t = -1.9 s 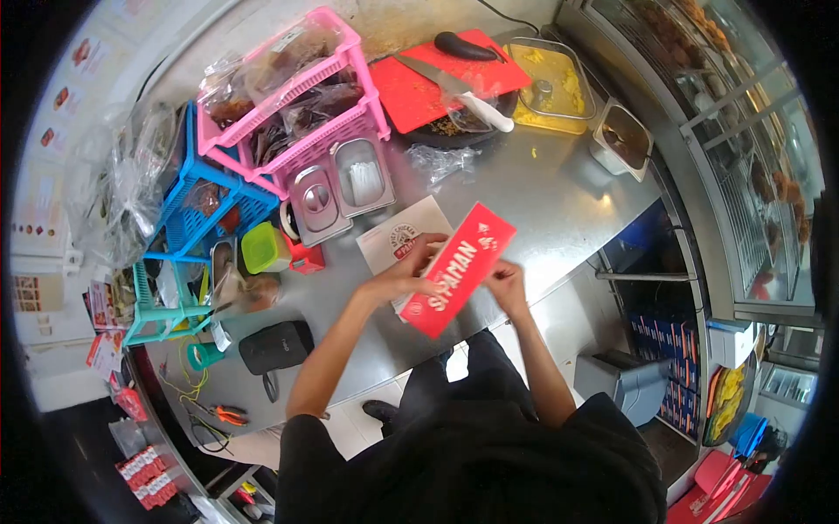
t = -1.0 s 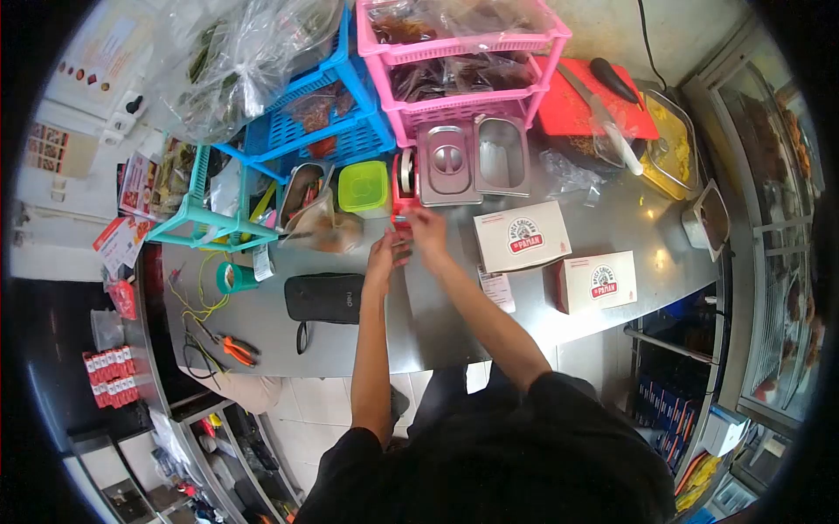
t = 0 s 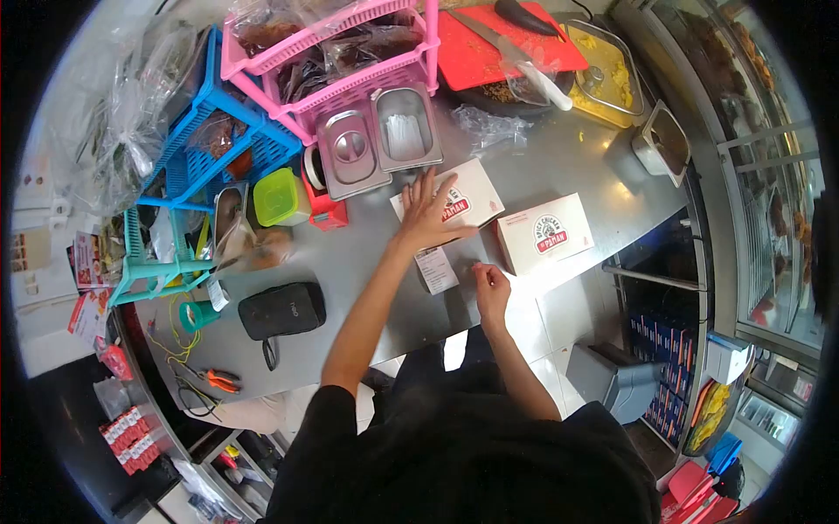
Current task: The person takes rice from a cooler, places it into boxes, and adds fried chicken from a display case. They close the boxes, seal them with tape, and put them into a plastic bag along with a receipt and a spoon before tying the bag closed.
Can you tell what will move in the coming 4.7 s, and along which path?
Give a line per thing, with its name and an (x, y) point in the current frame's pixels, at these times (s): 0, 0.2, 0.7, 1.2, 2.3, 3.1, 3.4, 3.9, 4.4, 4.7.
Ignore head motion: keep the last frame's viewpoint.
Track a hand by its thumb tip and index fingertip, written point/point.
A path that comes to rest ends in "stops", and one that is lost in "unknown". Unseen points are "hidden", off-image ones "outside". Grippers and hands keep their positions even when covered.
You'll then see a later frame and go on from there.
red and white takeaway box: (544, 234) (544, 234) (544, 234) (544, 234) (544, 234) (544, 234) (544, 234) (551, 274) (506, 483) outside
red and white takeaway box: (452, 202) (451, 205) (547, 215) (561, 222) (561, 222) (561, 222) (561, 222) (552, 233) (476, 476) outside
small clear plastic bag: hidden hidden hidden hidden (152, 246) (133, 293) (282, 292) (429, 477) outside outside
left hand: (460, 219)/(455, 177) (449, 235)/(452, 174) (541, 248)/(548, 174) (413, 263)/(405, 252) (150, 296)/(149, 291) (130, 293)/(128, 285) (257, 269)/(267, 261) (504, 255)/(503, 247) (475, 507)/(463, 495) outside
right hand: (479, 263)/(475, 268) (476, 259)/(473, 267) (631, 235)/(619, 235) (451, 176)/(448, 181) (157, 238)/(156, 233) (138, 293)/(133, 284) (426, 176)/(443, 150) (593, 242)/(573, 235) (491, 470)/(474, 460) outside

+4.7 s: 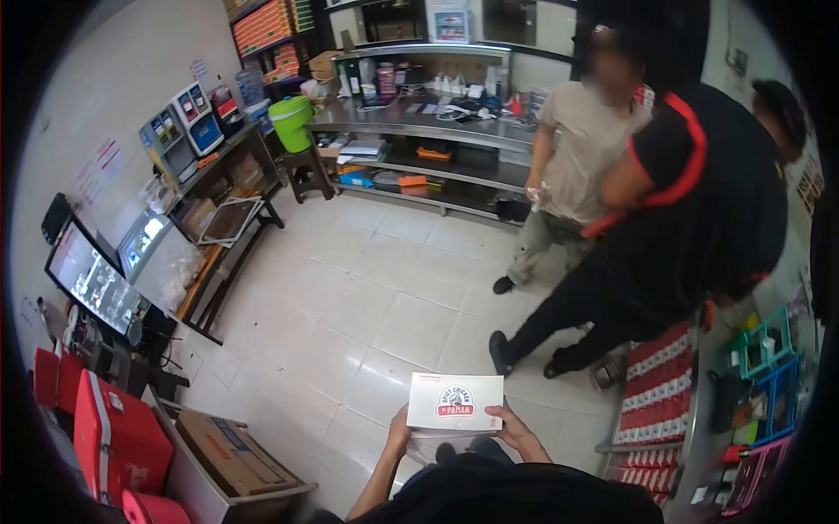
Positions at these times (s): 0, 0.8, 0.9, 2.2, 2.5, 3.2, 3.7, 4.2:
red and white takeaway box: (452, 441) (320, 258) (333, 237) (501, 120) stops
red and white takeaway box: (456, 402) (321, 235) (334, 216) (511, 110) stops
large clear plastic bag: hidden hidden hidden (574, 111) (583, 126) (543, 52) (516, 51) (487, 77)
small clear plastic bag: (433, 449) (315, 273) (325, 252) (480, 91) (519, 52) hidden hidden hidden
left hand: (414, 404)/(419, 400) (300, 247)/(308, 251) (312, 225)/(319, 230) (487, 85)/(484, 88) (525, 54)/(520, 54) (528, 38)/(525, 43) (508, 70)/(518, 74) (475, 91)/(474, 94)
right hand: (489, 405)/(487, 391) (334, 214)/(341, 218) (346, 197)/(354, 204) (552, 115)/(556, 119) (582, 135)/(585, 136) (586, 70)/(585, 74) (534, 45)/(530, 43) (519, 80)/(521, 81)

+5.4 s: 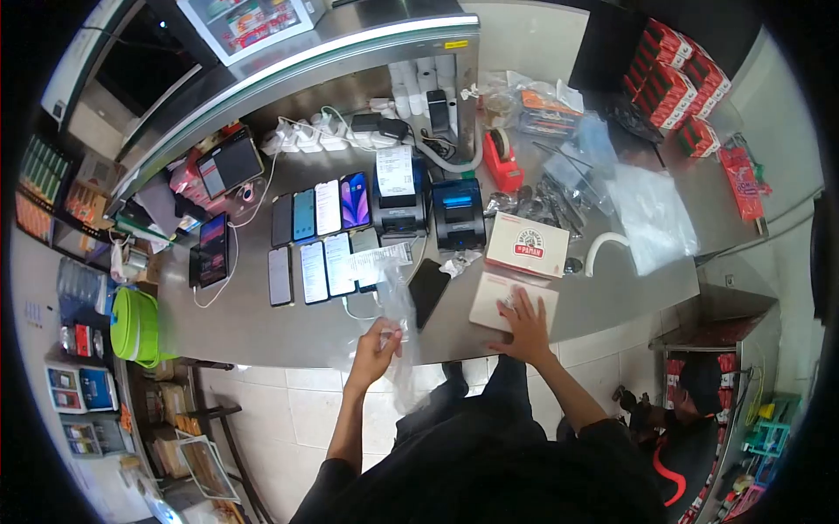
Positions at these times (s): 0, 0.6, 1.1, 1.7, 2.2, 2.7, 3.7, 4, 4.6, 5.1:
red and white takeaway box: (511, 304) (559, 298) (426, 346) (497, 312) (506, 310) (526, 296) (526, 296) (526, 296) hidden hidden
red and white takeaway box: (527, 246) (527, 246) (527, 246) (527, 246) (527, 246) (532, 235) (484, 319) (490, 310) (495, 305) (488, 308)
large clear plastic bag: (397, 327) (435, 321) (402, 341) (474, 324) (489, 310) (500, 299) (458, 316) (474, 318) (509, 303) (496, 306)
left hand: (403, 332)/(403, 327) (404, 301)/(404, 308) (357, 298)/(368, 308) (412, 318)/(423, 326) (410, 294)/(426, 313) (422, 308)/(433, 330) (397, 298)/(419, 290) (440, 324)/(458, 324) (418, 303)/(434, 309) (436, 314)/(440, 306)
right hand: (495, 335)/(503, 302) (544, 328)/(563, 282) (433, 354)/(411, 328) (441, 384)/(444, 364) (475, 319)/(461, 303) (525, 251)/(530, 196) (488, 345)/(463, 300) (475, 336)/(460, 295) (606, 260)/(609, 258) (542, 334)/(556, 282)

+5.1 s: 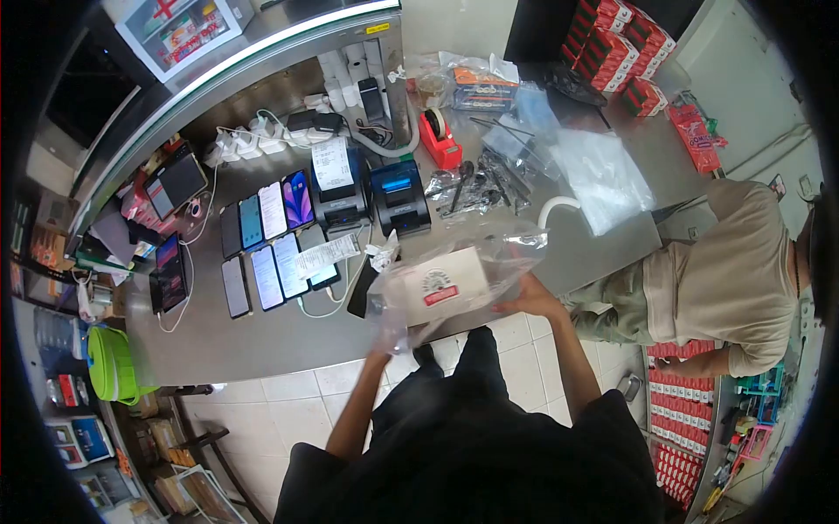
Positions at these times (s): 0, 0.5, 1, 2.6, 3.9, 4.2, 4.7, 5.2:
red and white takeaway box: (438, 286) (446, 297) (446, 297) (446, 297) (446, 297) (485, 350) (484, 259) (497, 269)
large clear plastic bag: (446, 282) (435, 277) (435, 285) (434, 300) (449, 309) (486, 346) (483, 263) (492, 273)
left hand: (390, 300)/(393, 292) (429, 294)/(428, 273) (466, 293)/(448, 270) (454, 295)/(449, 276) (465, 291)/(457, 288) (485, 299)/(471, 293) (481, 253)/(465, 255) (479, 266)/(458, 268)
right hand: (500, 305)/(505, 251) (448, 301)/(444, 245) (427, 289)/(427, 264) (451, 307)/(426, 297) (486, 310)/(492, 326) (524, 253)/(526, 247) (432, 281)/(424, 281) (461, 285)/(453, 286)

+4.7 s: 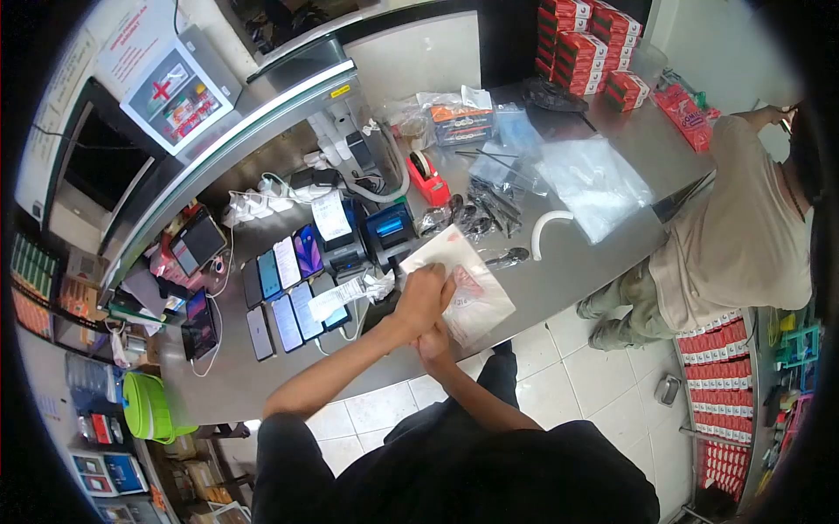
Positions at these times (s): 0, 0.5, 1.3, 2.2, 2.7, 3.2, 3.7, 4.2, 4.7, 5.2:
red and white takeaway box: (460, 284) (470, 292) (447, 322) (590, 456) outside (711, 523) hidden hidden hidden hidden
large clear plastic bag: (459, 288) (466, 296) (450, 325) (604, 462) hidden hidden hidden hidden hidden hidden
left hand: (453, 279)/(440, 283) (453, 291)/(434, 296) (445, 310)/(445, 302) (626, 448)/(621, 441) unknown
right hand: (416, 310)/(409, 311) (438, 310)/(431, 313) (469, 325)/(479, 319) (577, 486)/(633, 459) unknown

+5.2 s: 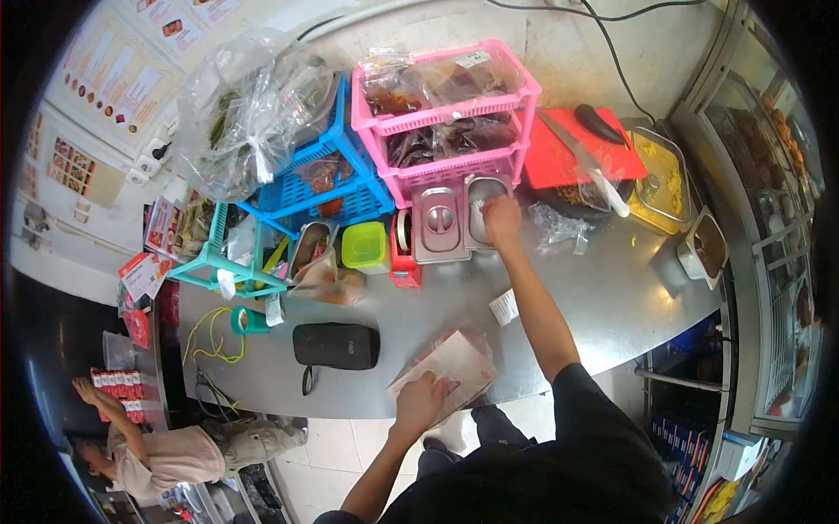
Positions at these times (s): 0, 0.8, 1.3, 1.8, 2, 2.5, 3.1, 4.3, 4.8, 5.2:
red and white takeaway box: (444, 375) (444, 375) (444, 375) (444, 375) (444, 375) (444, 375) (444, 375) (445, 376) (454, 385) (356, 518)
large clear plastic bag: (446, 372) (445, 374) (443, 372) (443, 369) (442, 368) (442, 368) (442, 368) (444, 374) (450, 390) (350, 520)
left hand: (445, 379)/(434, 385) (434, 375)/(433, 381) (433, 369)/(433, 365) (431, 369)/(430, 364) (431, 368)/(430, 364) (430, 368)/(430, 365) (431, 368)/(432, 364) (445, 382)/(440, 380) (394, 410)/(410, 397) outside
right hand: (490, 205)/(493, 205) (446, 388)/(446, 385) (445, 371)/(449, 363) (444, 376)/(438, 367) (444, 376)/(440, 367) (443, 375)/(440, 367) (444, 376)/(438, 364) (473, 324)/(473, 320) (481, 360)/(461, 363) (372, 506)/(366, 497)

